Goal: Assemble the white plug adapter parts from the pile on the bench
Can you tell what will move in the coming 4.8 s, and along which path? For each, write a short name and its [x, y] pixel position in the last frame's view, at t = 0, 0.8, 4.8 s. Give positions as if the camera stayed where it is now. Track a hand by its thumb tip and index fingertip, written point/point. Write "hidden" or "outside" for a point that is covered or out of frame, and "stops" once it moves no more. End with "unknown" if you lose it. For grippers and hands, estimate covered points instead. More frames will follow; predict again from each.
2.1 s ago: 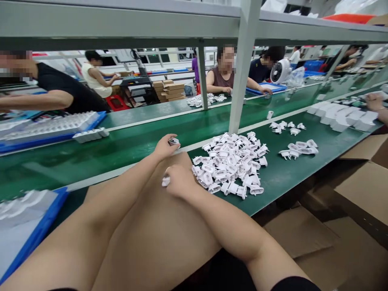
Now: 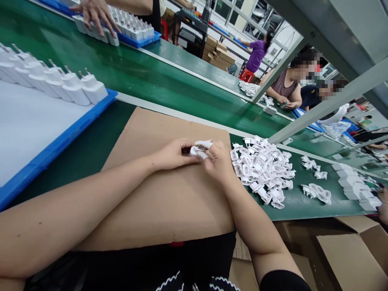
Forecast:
left hand: [202, 159]/[198, 155] [202, 160]/[201, 153] [214, 148]/[214, 130]
right hand: [206, 156]/[196, 147] [207, 158]/[197, 147] [212, 145]/[217, 141]

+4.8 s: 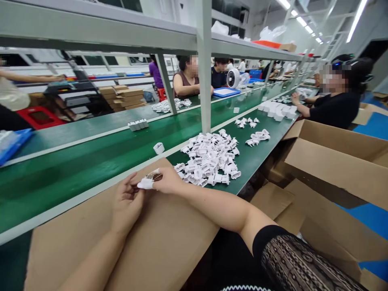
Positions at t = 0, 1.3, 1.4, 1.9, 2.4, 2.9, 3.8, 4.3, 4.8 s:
white adapter housing: [159, 148] [127, 188] [133, 196] [137, 203] [135, 207] [137, 206] [137, 205] [136, 206] [141, 204]
white pronged plug cap: [145, 184] [145, 178] [145, 177] [136, 188] [133, 194] [130, 194] [131, 203] [130, 206] [122, 196]
left hand: [148, 185]/[136, 172] [139, 190]/[130, 186] [144, 197]/[132, 194] [148, 205]/[139, 196] [142, 214]/[141, 199] [143, 211]/[143, 200] [143, 211]/[141, 209] [142, 210]/[141, 209] [142, 212]/[143, 206]

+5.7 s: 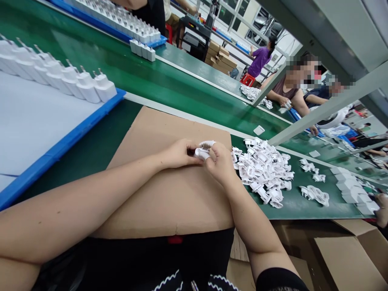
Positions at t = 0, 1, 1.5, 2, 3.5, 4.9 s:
white adapter housing: [259, 130] [259, 130] [259, 130] [259, 130] [219, 114] [206, 157]
white pronged plug cap: hidden hidden hidden hidden [214, 157] [215, 149]
left hand: [206, 162]/[199, 159] [206, 163]/[199, 159] [206, 163]/[209, 151] unknown
right hand: [209, 157]/[200, 148] [207, 156]/[199, 149] [206, 155]/[204, 145] [206, 149]/[210, 138] [215, 158]/[217, 153] [216, 149]/[216, 142]

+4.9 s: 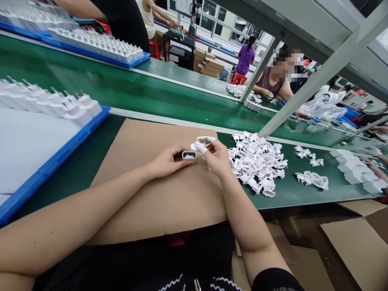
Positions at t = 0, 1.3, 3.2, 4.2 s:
white pronged plug cap: [196, 146] [190, 154] [197, 147] [189, 155]
left hand: [194, 161]/[193, 154] [192, 164]/[189, 160] [191, 164]/[187, 160] unknown
right hand: [197, 145]/[197, 139] [197, 158]/[188, 156] [195, 145]/[193, 141] [194, 157]/[187, 152]

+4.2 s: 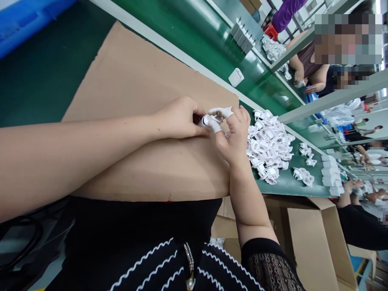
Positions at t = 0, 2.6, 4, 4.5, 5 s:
white adapter housing: [236, 78] [236, 78] [236, 78] [236, 78] outside
right hand: [216, 125]/[209, 116] [217, 123]/[220, 103] [216, 130]/[209, 113] [208, 126]/[211, 119] [213, 127]/[212, 113]

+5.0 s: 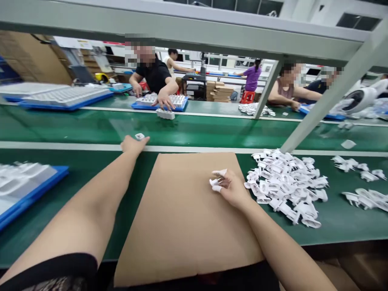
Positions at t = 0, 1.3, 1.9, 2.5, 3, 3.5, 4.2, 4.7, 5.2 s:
white adapter housing: [139, 137] [210, 184] [209, 185] [209, 185] [209, 184] [208, 184] [50, 193] hidden hidden
white pronged plug cap: [215, 183] [216, 180] [211, 182] [207, 184] [208, 183] [209, 183] [78, 158] hidden hidden
left hand: [152, 136]/[142, 139] [214, 191]/[213, 182] [213, 192]/[212, 185] [213, 192]/[212, 188] [212, 192]/[211, 189] [212, 191]/[211, 188] [92, 162]/[85, 158] unknown
right hand: [215, 187]/[210, 177] [214, 179]/[218, 173] [213, 183]/[211, 173] [215, 186]/[206, 179] [218, 187]/[205, 179] [218, 187]/[205, 180] [211, 181]/[212, 169] [208, 184]/[207, 175] [210, 182]/[210, 173]

